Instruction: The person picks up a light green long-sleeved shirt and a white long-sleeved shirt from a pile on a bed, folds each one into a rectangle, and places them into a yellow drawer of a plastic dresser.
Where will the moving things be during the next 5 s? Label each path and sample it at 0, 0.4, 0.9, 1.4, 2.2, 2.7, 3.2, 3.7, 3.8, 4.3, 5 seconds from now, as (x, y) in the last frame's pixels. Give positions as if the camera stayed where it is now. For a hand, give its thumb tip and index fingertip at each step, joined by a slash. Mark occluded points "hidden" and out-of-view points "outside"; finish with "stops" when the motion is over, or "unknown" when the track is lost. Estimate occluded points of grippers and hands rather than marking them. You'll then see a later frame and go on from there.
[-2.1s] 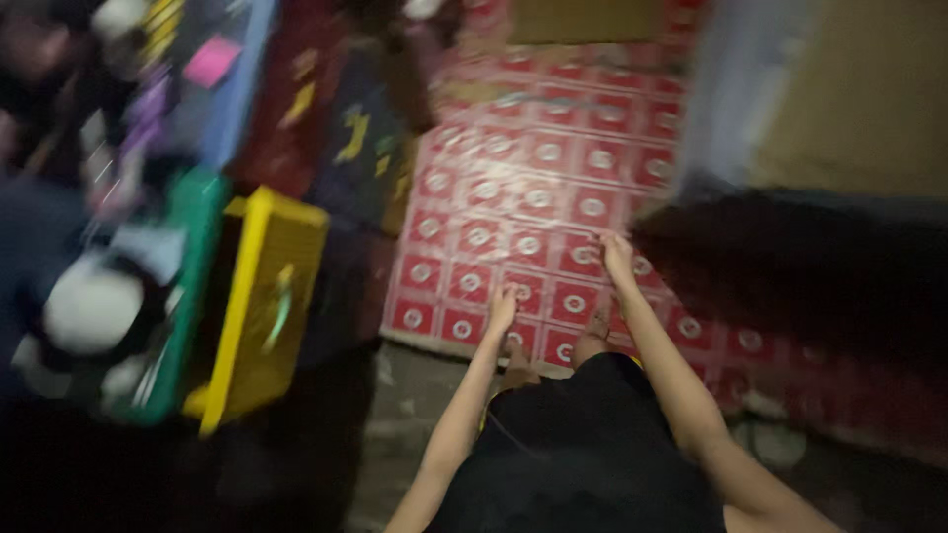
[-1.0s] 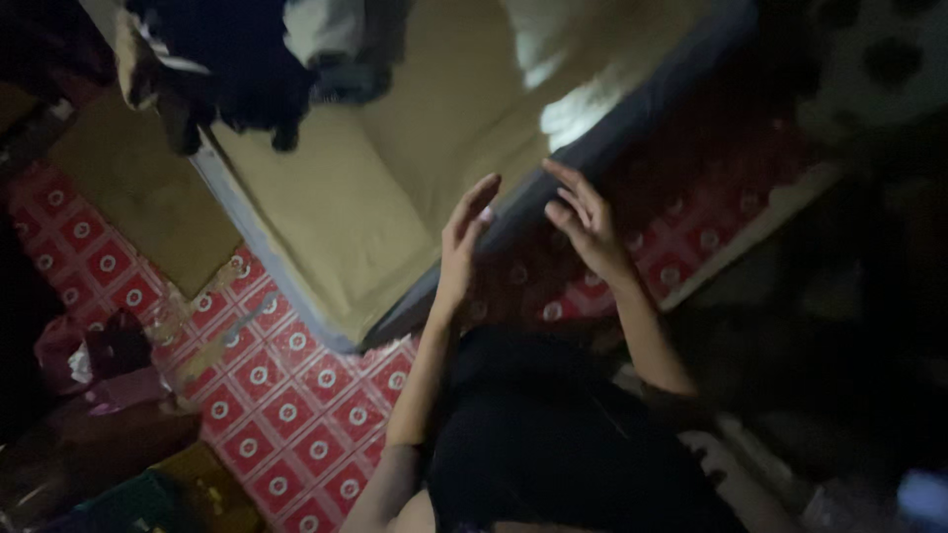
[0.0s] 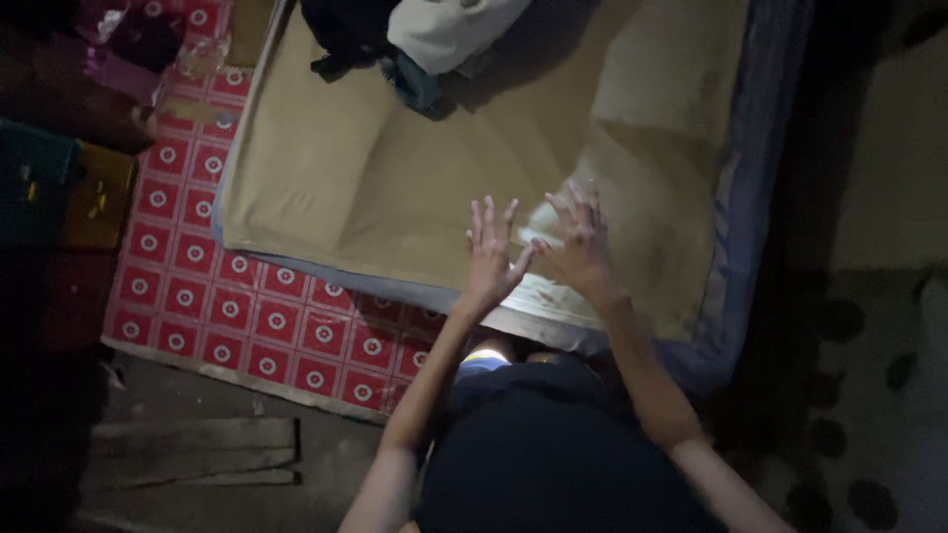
light green long-sleeved shirt: (444, 27) (462, 18) (498, 58) (513, 46) (484, 112) (535, 141) (554, 85) (542, 95) (543, 95) (542, 98) (530, 103)
left hand: (531, 253)/(512, 205) (432, 82)/(413, 76) (534, 138)/(533, 127) (498, 94)/(505, 58) (504, 164)/(503, 149) (489, 109)/(493, 99) (534, 106)/(537, 96) (497, 128)/(490, 113) (497, 130)/(478, 105) (466, 110)/(462, 100) (376, 81)/(371, 78)
right hand: (535, 245)/(551, 197) (507, 91)/(510, 74) (500, 21)/(508, 9) (531, 100)/(529, 77) (538, 161)/(538, 149) (598, 122)/(597, 117) (549, 142)/(527, 101) (542, 115)/(513, 64) (532, 119)/(505, 65) (575, 168)/(573, 168) (539, 190)/(541, 212)

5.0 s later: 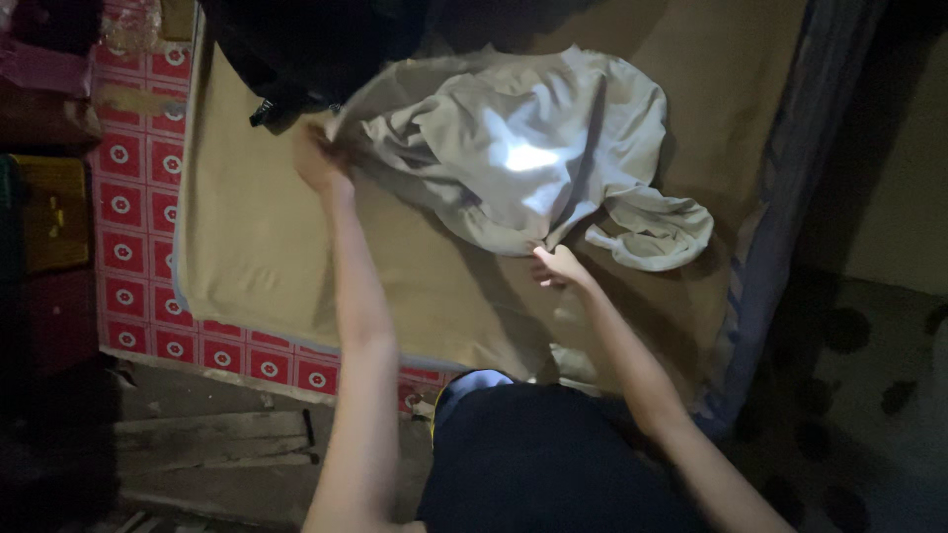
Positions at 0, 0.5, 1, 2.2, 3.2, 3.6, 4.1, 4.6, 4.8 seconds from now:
light green long-sleeved shirt: (518, 152) (522, 154) (541, 176) (518, 203) (522, 171) (536, 175) (533, 207) (541, 211) (529, 202)
left hand: (329, 140)/(323, 134) (473, 219)/(468, 193) (476, 150)/(482, 143) (433, 310)/(423, 318) (262, 92)/(266, 94) (430, 253)/(396, 252) (427, 311)/(413, 303) (579, 350)/(563, 328) (600, 345)/(589, 332)
right hand: (531, 251)/(534, 267) (572, 249)/(546, 240) (576, 260)/(557, 277) (579, 293)/(571, 298) (755, 45)/(783, 28) (553, 281)/(592, 247) (625, 325)/(619, 321) (675, 244)/(679, 244) (706, 208)/(700, 209)

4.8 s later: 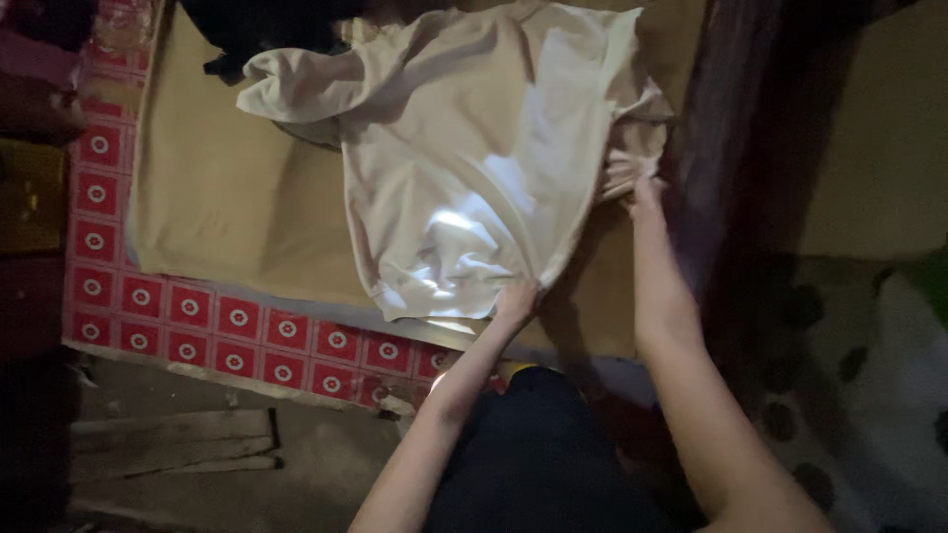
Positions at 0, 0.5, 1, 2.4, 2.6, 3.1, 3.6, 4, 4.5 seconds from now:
light green long-sleeved shirt: (474, 155) (473, 150) (467, 153) (452, 147) (446, 151) (449, 173) (443, 167) stops
left hand: (544, 296)/(535, 284) (555, 267)/(544, 252) (426, 137)/(437, 136) (373, 74)/(362, 62) (495, 232)/(486, 222) (490, 290)/(499, 296) (489, 320)/(491, 308) (491, 298)/(474, 278) (495, 309)/(492, 296)
right hand: (636, 155)/(636, 163) (730, 65)/(741, 33) (551, 90)/(541, 77) (527, 255)/(538, 237) (558, 263)/(564, 249) (491, 329)/(519, 295) (507, 335)/(503, 312) (520, 226)/(529, 219) (465, 115)/(476, 83)

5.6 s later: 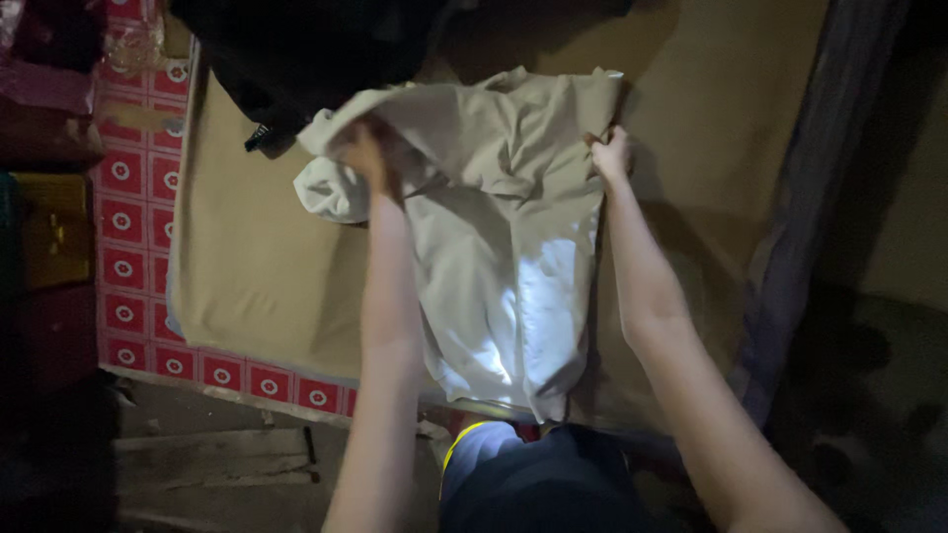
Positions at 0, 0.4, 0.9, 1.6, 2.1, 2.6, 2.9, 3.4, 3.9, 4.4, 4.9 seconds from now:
light green long-sleeved shirt: (501, 222) (500, 220) (497, 221) (501, 235) (506, 235) (509, 227) (505, 228) (500, 232) (495, 239) (510, 240) (495, 234)
left hand: (356, 114)/(359, 109) (274, 114)/(273, 131) (239, 119)/(220, 118) (527, 271)/(557, 248) (495, 169)/(508, 162) (473, 164)/(496, 169) (491, 173)/(499, 177) (478, 185)/(466, 183) (344, 155)/(344, 166) (471, 224)/(456, 202) (27, 134)/(46, 118)
right hand: (584, 134)/(602, 129) (578, 141)/(618, 108) (504, 180)/(524, 139) (608, 306)/(577, 289) (577, 338)/(571, 326) (584, 299)/(580, 307) (559, 135)/(568, 127) (558, 205)/(566, 200) (512, 241)/(520, 212) (555, 158)/(540, 170) (487, 191)/(486, 167)

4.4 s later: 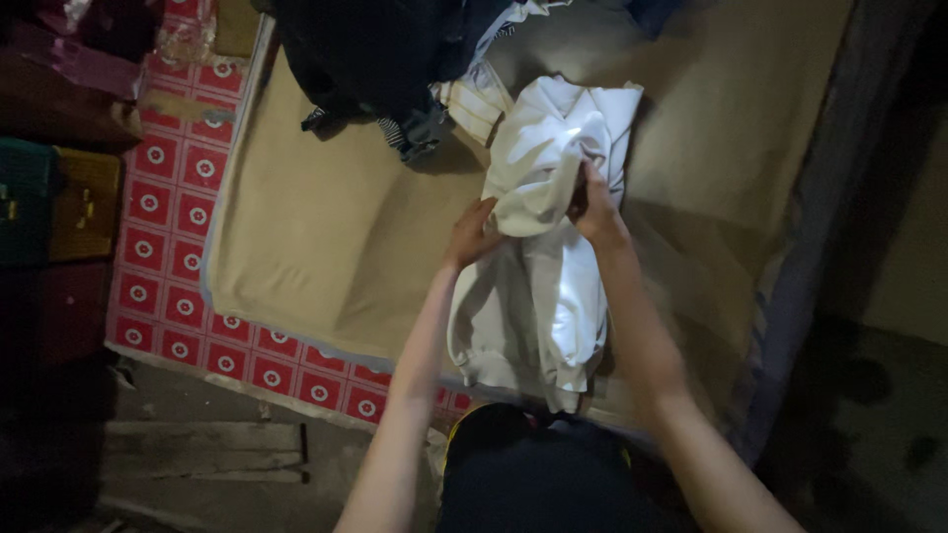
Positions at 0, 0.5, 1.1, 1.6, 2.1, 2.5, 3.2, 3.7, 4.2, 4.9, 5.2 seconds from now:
light green long-sleeved shirt: (536, 237) (522, 231) (522, 232) (537, 229) (544, 232) (552, 236) (563, 227) (553, 231) (551, 238) stops
left hand: (502, 218)/(487, 199) (124, 95)/(137, 85) (403, 213)/(391, 213) (493, 319)/(497, 282) (536, 319)/(542, 286) (534, 370)/(530, 332) (523, 380)/(508, 357) (440, 258)/(463, 254) (528, 260)/(535, 258) (547, 186)/(547, 190) (526, 192)/(524, 191)
right hand: (583, 163)/(570, 173) (517, 191)/(516, 171) (454, 149)/(467, 129) (417, 171)/(431, 124) (555, 139)/(551, 120) (534, 171)/(560, 142) (394, 144)/(396, 159) (491, 194)/(481, 185) (571, 302)/(569, 296) (605, 265)/(602, 263) (585, 152)/(585, 159)

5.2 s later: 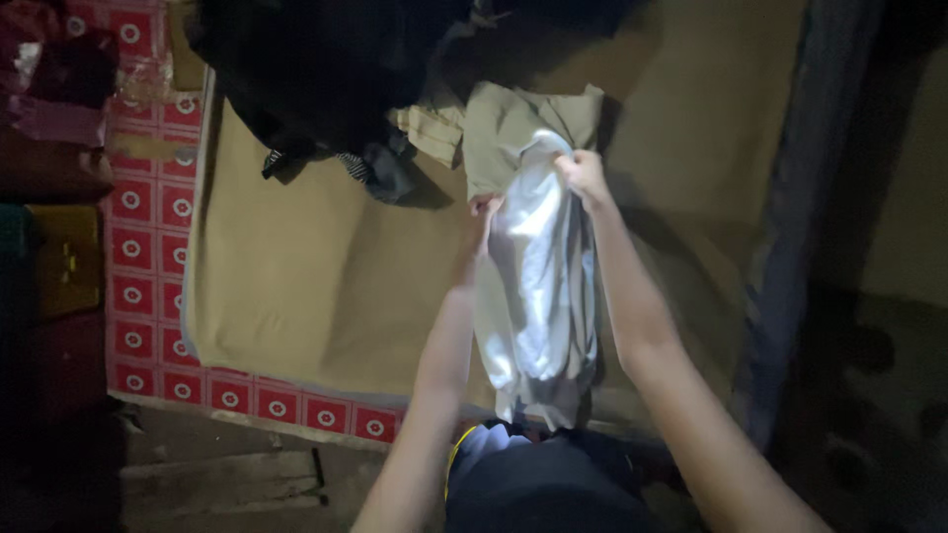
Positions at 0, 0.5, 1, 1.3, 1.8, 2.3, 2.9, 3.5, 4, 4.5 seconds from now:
light green long-sleeved shirt: (533, 249) (532, 244) (529, 235) (530, 251) (531, 270) (530, 258) (529, 244) (531, 213) (533, 218) (534, 204)
left hand: (501, 203)/(500, 202) (490, 194)/(492, 196) (515, 339)/(507, 342) (505, 382)/(484, 379) (510, 422)/(499, 401) (508, 429)/(505, 417) (498, 375)/(512, 351) (478, 302)/(475, 322) (488, 333)/(468, 314) (484, 292)/(483, 266)
right hand: (557, 156)/(558, 161) (552, 139)/(553, 147) (552, 323)/(554, 310) (575, 396)/(588, 389) (547, 424)/(562, 409) (554, 427)/(555, 414) (573, 363)/(551, 351) (584, 297)/(582, 303) (593, 314)/(603, 301) (604, 301)/(597, 283)

